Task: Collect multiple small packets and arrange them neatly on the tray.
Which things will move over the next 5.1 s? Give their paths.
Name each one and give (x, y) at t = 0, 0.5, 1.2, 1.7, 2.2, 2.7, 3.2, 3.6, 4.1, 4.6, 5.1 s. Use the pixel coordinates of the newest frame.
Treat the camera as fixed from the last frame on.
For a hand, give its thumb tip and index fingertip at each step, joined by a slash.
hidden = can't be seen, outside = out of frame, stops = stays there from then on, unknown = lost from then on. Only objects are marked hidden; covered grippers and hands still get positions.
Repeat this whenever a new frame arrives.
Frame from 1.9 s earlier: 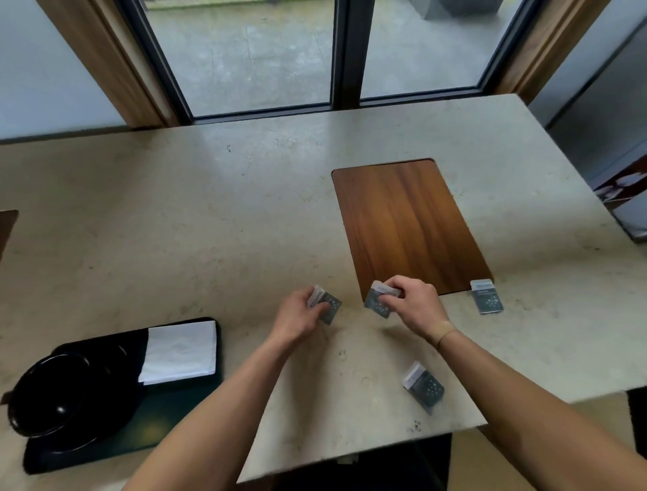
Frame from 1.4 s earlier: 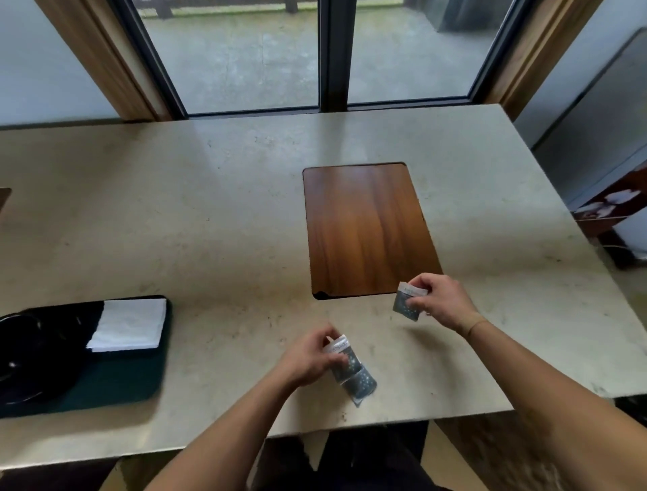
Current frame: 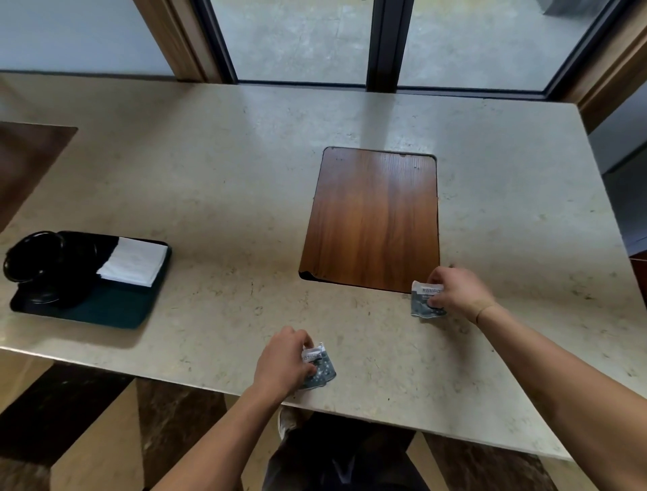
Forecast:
small gray-green packet with white top: (317, 364) (317, 364) (208, 331) (73, 302) (94, 303) (104, 304) (103, 304) (102, 305) (100, 304) (92, 308) (92, 308)
small gray-green packet with white top: (427, 299) (422, 302) (300, 291) (147, 304) (128, 305) (126, 308) stops
left hand: (315, 365)/(311, 343) (312, 363)/(309, 344) (205, 335)/(202, 314) (73, 308)/(80, 291) (96, 307)/(98, 290) (108, 300)/(107, 284) (105, 300)/(99, 283) (103, 301)/(98, 287) (99, 301)/(102, 281) (62, 283)/(72, 269) outside
right hand: (429, 303)/(429, 285) (422, 302)/(422, 290) (296, 292)/(297, 283) (147, 309)/(151, 301) (125, 307)/(135, 292) (125, 304)/(133, 287) (123, 301)/(136, 287) (123, 302)/(138, 288) (123, 300)/(138, 288) (106, 282)/(123, 262) (85, 262)/(93, 238)

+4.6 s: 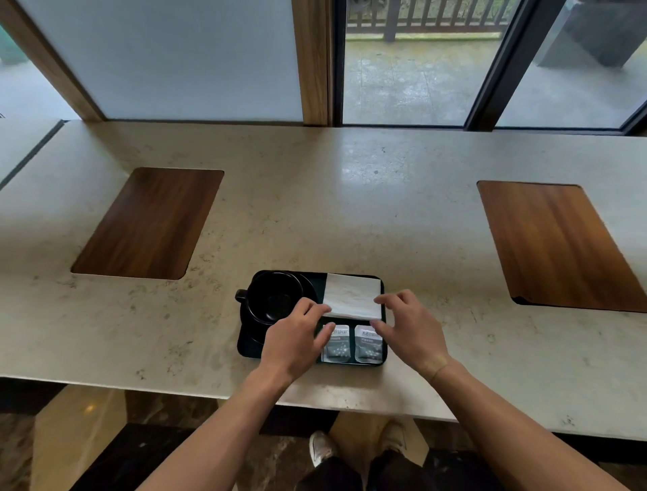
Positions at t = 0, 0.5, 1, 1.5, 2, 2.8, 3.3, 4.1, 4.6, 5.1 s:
left hand: (332, 321)/(327, 306) (270, 290)/(271, 281) (234, 315)/(231, 304) (241, 320)/(241, 305) (242, 301)/(248, 283) (244, 314)/(241, 302) (248, 290)/(250, 283) (251, 281)/(261, 272) (245, 301)/(250, 284) (245, 301)/(249, 286)
right hand: (372, 317)/(376, 296) (387, 296)/(387, 272) (337, 309)/(339, 280) (315, 301)/(314, 281) (311, 315)/(315, 306) (310, 285)/(301, 271) (310, 303)/(316, 291) (305, 323)/(314, 326) (307, 319)/(315, 301) (307, 319)/(314, 299)

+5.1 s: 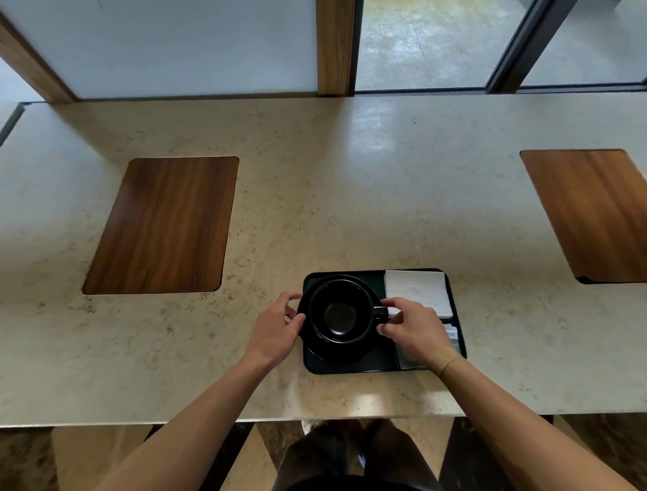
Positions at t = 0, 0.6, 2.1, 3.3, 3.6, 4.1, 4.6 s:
small gray-green packet with white top: (406, 358) (406, 358) (406, 358) (411, 346) (408, 345) (411, 346) (418, 337)
small gray-green packet with white top: (451, 338) (451, 338) (451, 338) (437, 337) (434, 335) (435, 334) (442, 345)
left hand: (303, 311)/(302, 293) (417, 274)/(417, 261) (403, 297)/(402, 279) (417, 356)/(401, 341) (411, 357)/(402, 345) (410, 355)/(404, 344) (429, 350)/(422, 345)
right hand: (377, 325)/(378, 302) (452, 295)/(447, 271) (437, 311)/(437, 286) (433, 359)/(439, 348) (424, 356)/(433, 350) (430, 353)/(437, 349) (454, 360)/(453, 334)

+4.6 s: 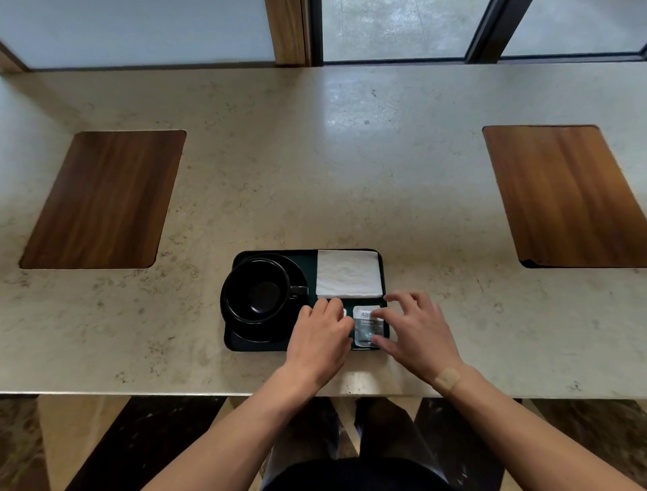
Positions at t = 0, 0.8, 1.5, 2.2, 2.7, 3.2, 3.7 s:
left hand: (348, 332)/(344, 326) (354, 327)/(347, 318) (356, 328)/(350, 314) (333, 331)/(327, 304) (337, 332)/(326, 299) (360, 336)/(353, 308) (362, 333)/(357, 301)
right hand: (374, 342)/(379, 316) (375, 335)/(378, 307) (374, 330)/(379, 305) (345, 341)/(352, 310) (341, 337)/(350, 302) (367, 338)/(375, 306) (370, 337)/(382, 309)

